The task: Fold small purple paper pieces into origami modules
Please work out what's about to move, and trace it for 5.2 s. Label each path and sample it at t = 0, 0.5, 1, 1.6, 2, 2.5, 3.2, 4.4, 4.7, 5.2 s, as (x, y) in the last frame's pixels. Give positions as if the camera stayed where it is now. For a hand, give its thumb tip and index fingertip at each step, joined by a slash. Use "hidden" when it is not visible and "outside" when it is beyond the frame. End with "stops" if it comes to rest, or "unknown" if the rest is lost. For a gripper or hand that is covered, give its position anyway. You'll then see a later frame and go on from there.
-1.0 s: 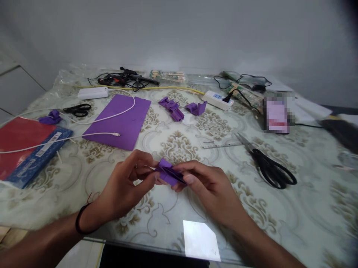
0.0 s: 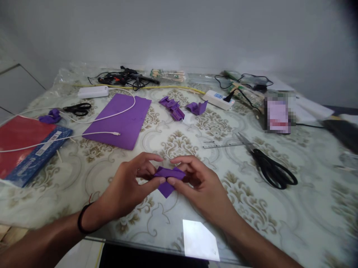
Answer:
small folded purple paper: (167, 179) (167, 174) (167, 180) (165, 181) (166, 181) (178, 180) (163, 177) (176, 176) (174, 182) (174, 181)
left hand: (164, 178)/(163, 163) (164, 170)/(158, 182) (165, 178)/(154, 190) (165, 179)/(155, 188) (167, 179)/(159, 187) (152, 167)/(162, 156) (160, 169)/(160, 175) (163, 183)/(172, 174) (164, 186)/(170, 184) (163, 184)/(173, 182)
right hand: (167, 177)/(169, 165) (166, 175)/(177, 186) (168, 175)/(176, 188) (169, 175)/(173, 187) (171, 177)/(177, 189) (191, 175)/(183, 183) (180, 179)/(165, 179) (181, 176)/(177, 172) (177, 182)/(177, 177) (178, 185)/(177, 177)

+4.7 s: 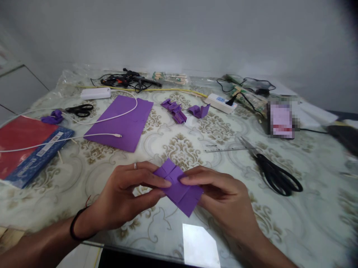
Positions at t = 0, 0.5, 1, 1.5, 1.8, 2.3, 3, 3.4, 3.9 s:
left hand: (167, 191)/(173, 189) (166, 189)/(177, 187) (163, 192)/(167, 192) (167, 194)/(160, 196) (167, 196)/(161, 195) (163, 194)/(159, 196) (165, 194)/(150, 186) (166, 194)/(161, 192) (163, 189)/(157, 187)
right hand: (180, 188)/(181, 183) (181, 190)/(181, 183) (187, 185)/(182, 189) (188, 188)/(188, 195) (192, 191)/(192, 198) (191, 195)/(194, 202) (186, 195)/(196, 201) (180, 191)/(196, 199) (181, 189)/(196, 197)

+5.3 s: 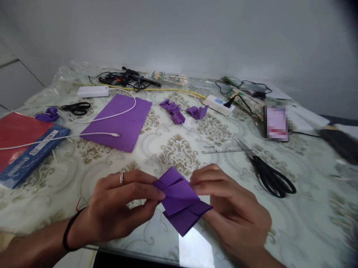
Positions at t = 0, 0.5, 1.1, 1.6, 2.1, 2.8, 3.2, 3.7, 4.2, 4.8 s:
small folded purple paper: (181, 200) (173, 213) (167, 229) (165, 241) (167, 237) (169, 240) (177, 233) (168, 219) (169, 216) (166, 212)
left hand: (155, 190)/(161, 198) (158, 207)/(170, 209) (166, 237)/(171, 223) (165, 240)/(175, 242) (167, 243)/(171, 233) (160, 228)/(166, 244) (166, 233)/(181, 220) (169, 207)/(168, 202) (172, 208)/(176, 208) (164, 202)/(168, 209)
right hand: (188, 197)/(191, 193) (186, 210)/(184, 206) (183, 222)/(179, 228) (190, 236)/(176, 220) (178, 231)/(173, 224) (170, 225)/(168, 225) (177, 216)/(177, 215) (169, 206)/(172, 209) (166, 202)/(169, 209) (164, 201)/(167, 208)

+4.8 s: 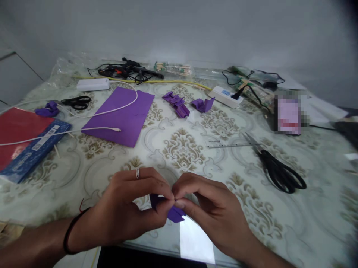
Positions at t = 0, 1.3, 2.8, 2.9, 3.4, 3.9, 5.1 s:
small folded purple paper: (171, 209) (178, 211) (185, 191) (183, 192) (181, 187) (185, 196) (176, 193)
left hand: (169, 199)/(173, 206) (179, 203)/(187, 198) (170, 194)/(170, 193) (170, 191)/(169, 190) (169, 191)/(166, 177) (169, 199)/(157, 173) (173, 192)/(160, 199)
right hand: (169, 198)/(173, 205) (174, 193)/(175, 196) (204, 186)/(202, 189) (201, 190)/(201, 195) (199, 196)/(201, 202) (203, 198)/(208, 204) (180, 192)/(184, 211)

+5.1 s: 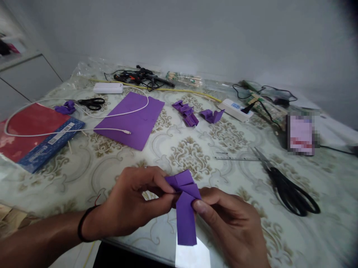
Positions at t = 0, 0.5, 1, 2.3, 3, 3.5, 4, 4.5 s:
small folded purple paper: (186, 199) (190, 195) (184, 197) (187, 192) (185, 198) (178, 196) (175, 190) (177, 189)
left hand: (183, 198)/(170, 203) (184, 199)/(178, 185) (178, 196)/(172, 200) (179, 196)/(181, 191) (187, 208)/(184, 185) (183, 196)/(172, 212) (178, 186)/(176, 200) (174, 178)/(176, 199)
right hand: (189, 198)/(193, 218) (194, 193)/(194, 210) (183, 192)/(186, 210) (187, 190)/(185, 201) (180, 194)/(185, 204) (174, 194)/(181, 206) (192, 180)/(191, 199) (186, 194)/(185, 191)

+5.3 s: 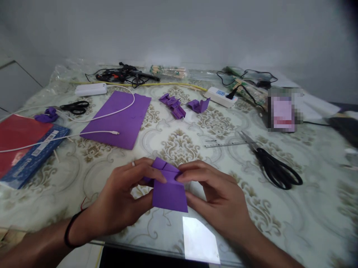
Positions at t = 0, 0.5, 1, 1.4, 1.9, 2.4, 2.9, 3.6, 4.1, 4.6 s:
small folded purple paper: (168, 186) (169, 178) (166, 178) (167, 178) (165, 178) (168, 176) (169, 179) (176, 181) (171, 180) (166, 180)
left hand: (161, 189)/(168, 186) (164, 186)/(163, 182) (166, 185)/(160, 163) (165, 180)/(154, 164) (166, 187)/(157, 195) (167, 179)/(166, 195) (161, 169)/(169, 201) (166, 194)/(161, 213) (167, 193)/(156, 211) (163, 193)/(162, 203)
right hand: (178, 188)/(175, 185) (175, 182)/(178, 179) (168, 183)/(174, 195) (172, 181)/(179, 196) (169, 183)/(174, 195) (171, 183)/(181, 197) (168, 185)/(174, 191) (164, 188)/(172, 194) (170, 186)/(177, 198) (165, 190)/(172, 196)

